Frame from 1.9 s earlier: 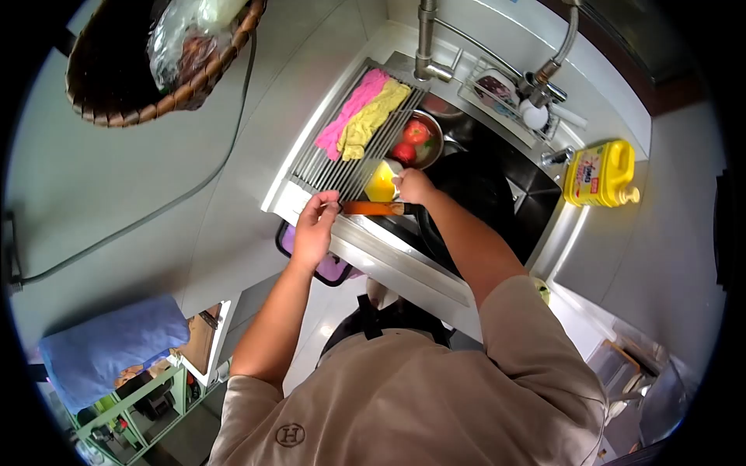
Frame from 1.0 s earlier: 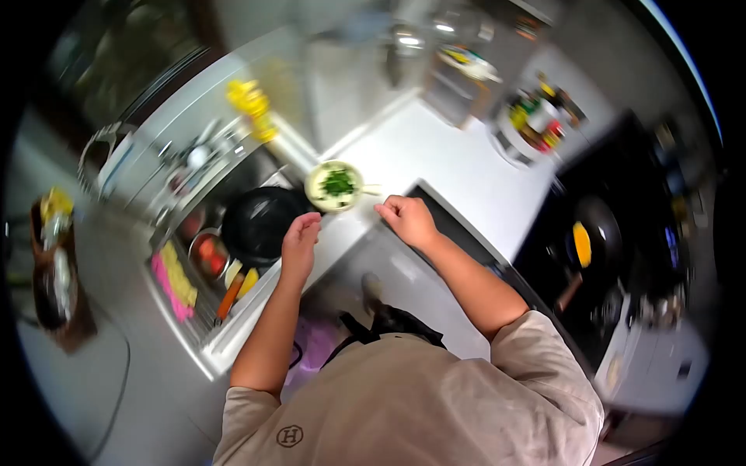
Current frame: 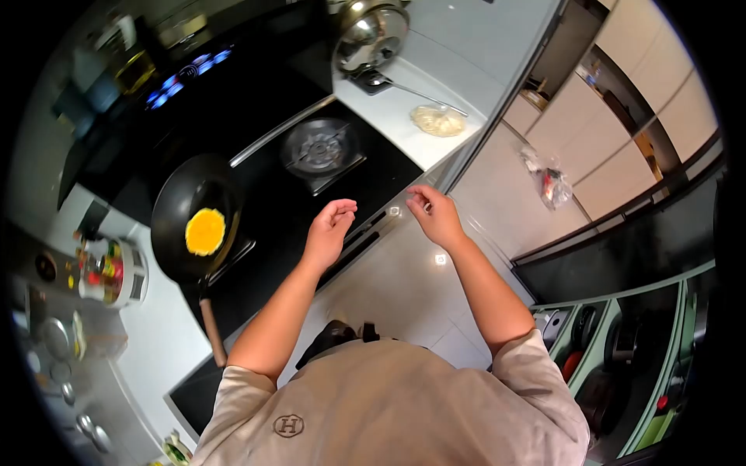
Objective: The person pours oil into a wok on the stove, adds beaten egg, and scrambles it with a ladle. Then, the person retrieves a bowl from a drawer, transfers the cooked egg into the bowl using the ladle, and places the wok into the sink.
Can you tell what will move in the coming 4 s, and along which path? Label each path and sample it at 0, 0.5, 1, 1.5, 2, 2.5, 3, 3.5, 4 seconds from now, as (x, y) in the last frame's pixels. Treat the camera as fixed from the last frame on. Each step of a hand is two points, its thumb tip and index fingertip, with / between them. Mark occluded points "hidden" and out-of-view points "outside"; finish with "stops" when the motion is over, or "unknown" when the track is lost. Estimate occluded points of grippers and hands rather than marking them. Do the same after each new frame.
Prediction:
long steel ladle: (415, 92) (415, 92) (424, 81) (413, 84) (407, 91) (269, 190) (226, 188) (231, 197) (219, 208)
left hand: (350, 213)/(353, 205) (387, 130)/(389, 127) (416, 110)/(414, 109) (415, 101)/(411, 101) (393, 137)/(388, 136) (323, 352)/(317, 346) (231, 342)/(223, 341) (216, 315)/(213, 329) (219, 315)/(218, 324)
right hand: (408, 202)/(410, 191) (451, 129)/(459, 115) (464, 107)/(464, 101) (451, 100)/(452, 101) (464, 107)/(466, 112) (354, 194)/(358, 198) (277, 176)/(269, 169) (279, 161)/(266, 159) (267, 192)/(252, 186)

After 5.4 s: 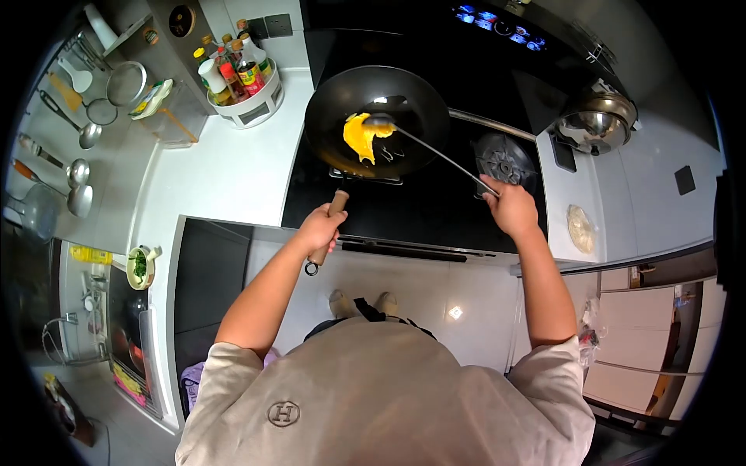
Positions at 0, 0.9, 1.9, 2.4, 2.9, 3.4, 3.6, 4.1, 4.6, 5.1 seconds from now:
long steel ladle: (431, 149) (428, 173) (428, 167) (409, 159) (418, 154) (437, 155) (462, 156) (427, 134) (439, 163) (433, 140)
yellow scrambled egg: (362, 136) (375, 133) (375, 137) (364, 143) (370, 138) (372, 144) (377, 144) (363, 133) (361, 146) (372, 127)
right hand: (486, 193)/(483, 175) (498, 214)/(494, 197) (479, 211)/(479, 196) (457, 202)/(458, 197) (472, 199)/(472, 184) (501, 196)/(494, 178) (537, 204)/(530, 184) (470, 181)/(471, 165) (507, 204)/(504, 187) (475, 188)/(474, 171)

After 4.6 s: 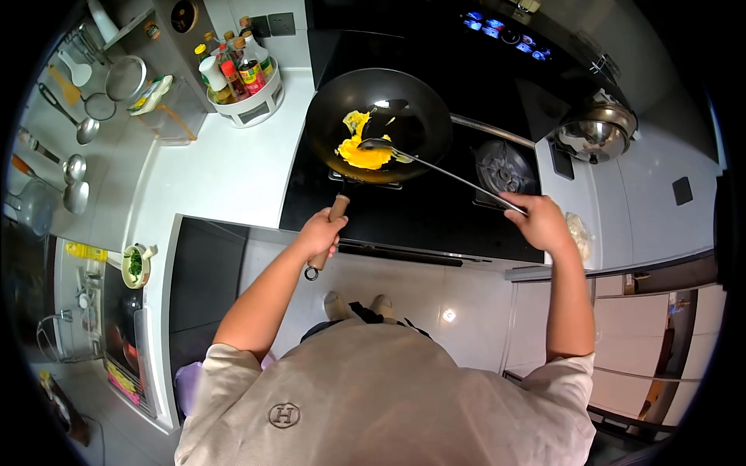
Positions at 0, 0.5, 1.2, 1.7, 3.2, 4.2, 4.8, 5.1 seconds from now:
long steel ladle: (442, 171) (436, 146) (469, 156) (464, 114) (412, 177) (422, 159) (466, 172) (455, 170)
black wok with wooden handle: (379, 126) (380, 126) (370, 146) (380, 118) (377, 129) stops
yellow scrambled egg: (362, 150) (375, 131) (369, 157) (397, 88) (371, 149) (376, 143) (382, 152) (380, 148)
left hand: (347, 218)/(342, 220) (347, 217)/(342, 219) (334, 239)/(331, 239) (338, 253)/(336, 243) (345, 226)/(343, 225) stops
right hand: (509, 214)/(505, 196) (476, 196)/(475, 179) (520, 232)/(523, 211) (511, 215)/(516, 190) (467, 229)/(467, 214) (467, 214)/(469, 197) (537, 227)/(532, 207) (519, 215)/(513, 196)

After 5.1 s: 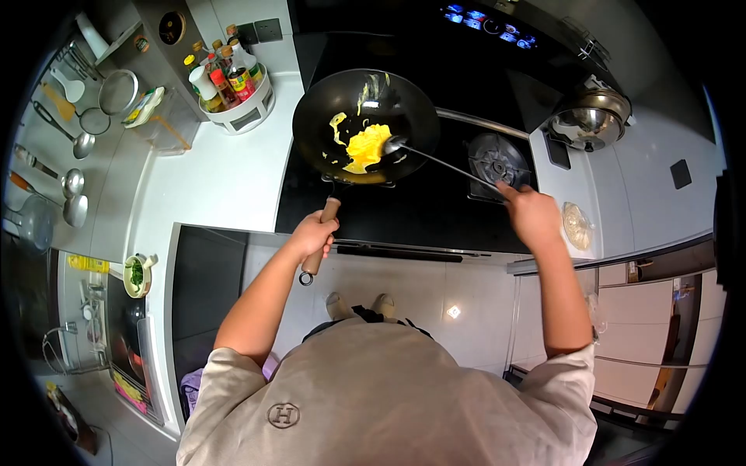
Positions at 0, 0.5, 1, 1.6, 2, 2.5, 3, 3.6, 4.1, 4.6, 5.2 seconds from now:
long steel ladle: (444, 164) (415, 122) (391, 137) (396, 147) (407, 165) (417, 174) (410, 187) (408, 164) (422, 154) (408, 183) (395, 160)
yellow scrambled egg: (367, 147) (361, 142) (361, 142) (361, 144) (363, 141) (362, 133) (362, 136) (359, 147) (369, 141) (359, 149) (347, 145)
right hand: (512, 206)/(504, 187) (452, 171)/(453, 154) (444, 183)/(441, 165) (447, 189)/(443, 171) (476, 212)/(472, 196) (477, 222)/(476, 209) (486, 236)/(482, 223) (462, 207)/(460, 191) (470, 207)/(471, 193) (476, 227)/(472, 213) (452, 215)/(453, 200)

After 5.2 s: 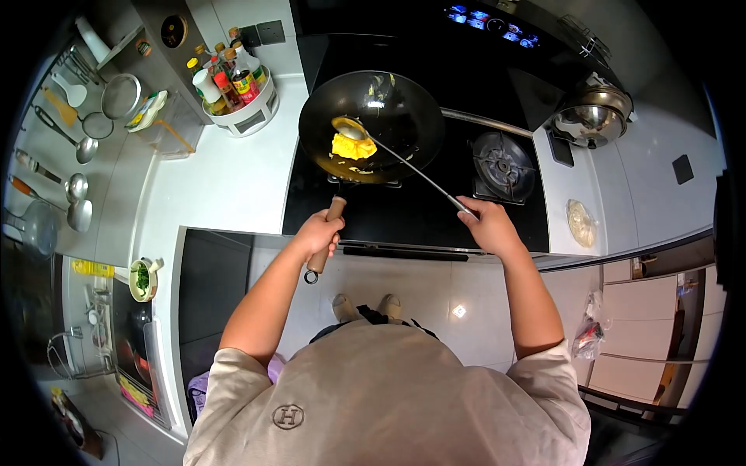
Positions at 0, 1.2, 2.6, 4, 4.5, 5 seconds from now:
long steel ladle: (402, 161) (434, 147) (411, 163) stops
yellow scrambled egg: (353, 146) (371, 130) (363, 141) stops
left hand: (343, 223)/(341, 223) (342, 223)/(339, 223) (301, 239)/(311, 243) (271, 243)/(282, 243) (279, 249)/(298, 251) (361, 288)/(365, 286)
right hand: (460, 214)/(460, 200) (477, 202)/(477, 187) (375, 255)/(378, 252) (406, 235)/(403, 241) (452, 253)/(445, 264) (418, 264)/(415, 263)

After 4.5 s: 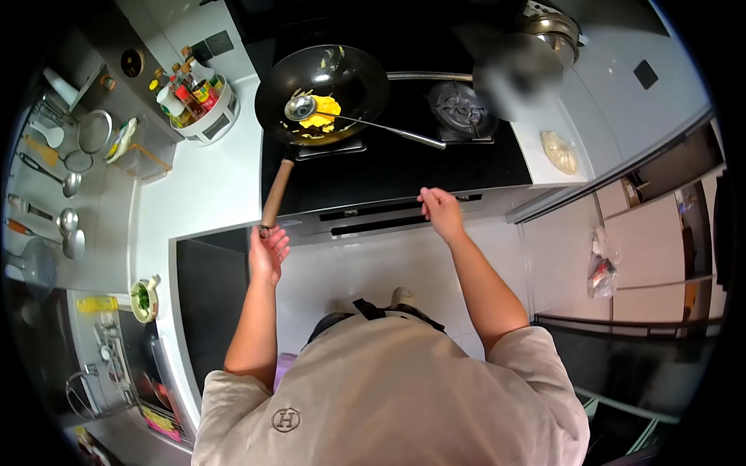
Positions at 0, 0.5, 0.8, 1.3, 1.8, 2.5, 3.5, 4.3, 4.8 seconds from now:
long steel ladle: (367, 123) (367, 123) (367, 123) (367, 123) (367, 123) (367, 123) (367, 123) (355, 118) (356, 102)
dish drawer with black handle: (394, 223) (394, 223) (392, 222) (396, 229) (396, 245) (385, 246) (396, 244) (395, 223) (395, 223)
white two-handled bowl: hidden hidden hidden (375, 206) (375, 206) (345, 224) (348, 249) (349, 197) (214, 174)
left hand: (256, 224)/(276, 225) (347, 251)/(351, 250) (368, 251)/(371, 246) (371, 244)/(368, 225) (371, 268)/(371, 256) (332, 286)/(332, 277) (322, 260)/(328, 260) (297, 211)/(318, 208) (173, 197)/(202, 181)
right hand: (422, 189)/(420, 203) (402, 221)/(399, 221) (395, 210)/(393, 205) (412, 228)/(411, 223) (413, 253)/(417, 253) (360, 239)/(370, 217) (398, 248)/(398, 252) (418, 140)/(416, 135) (420, 123)/(420, 115)

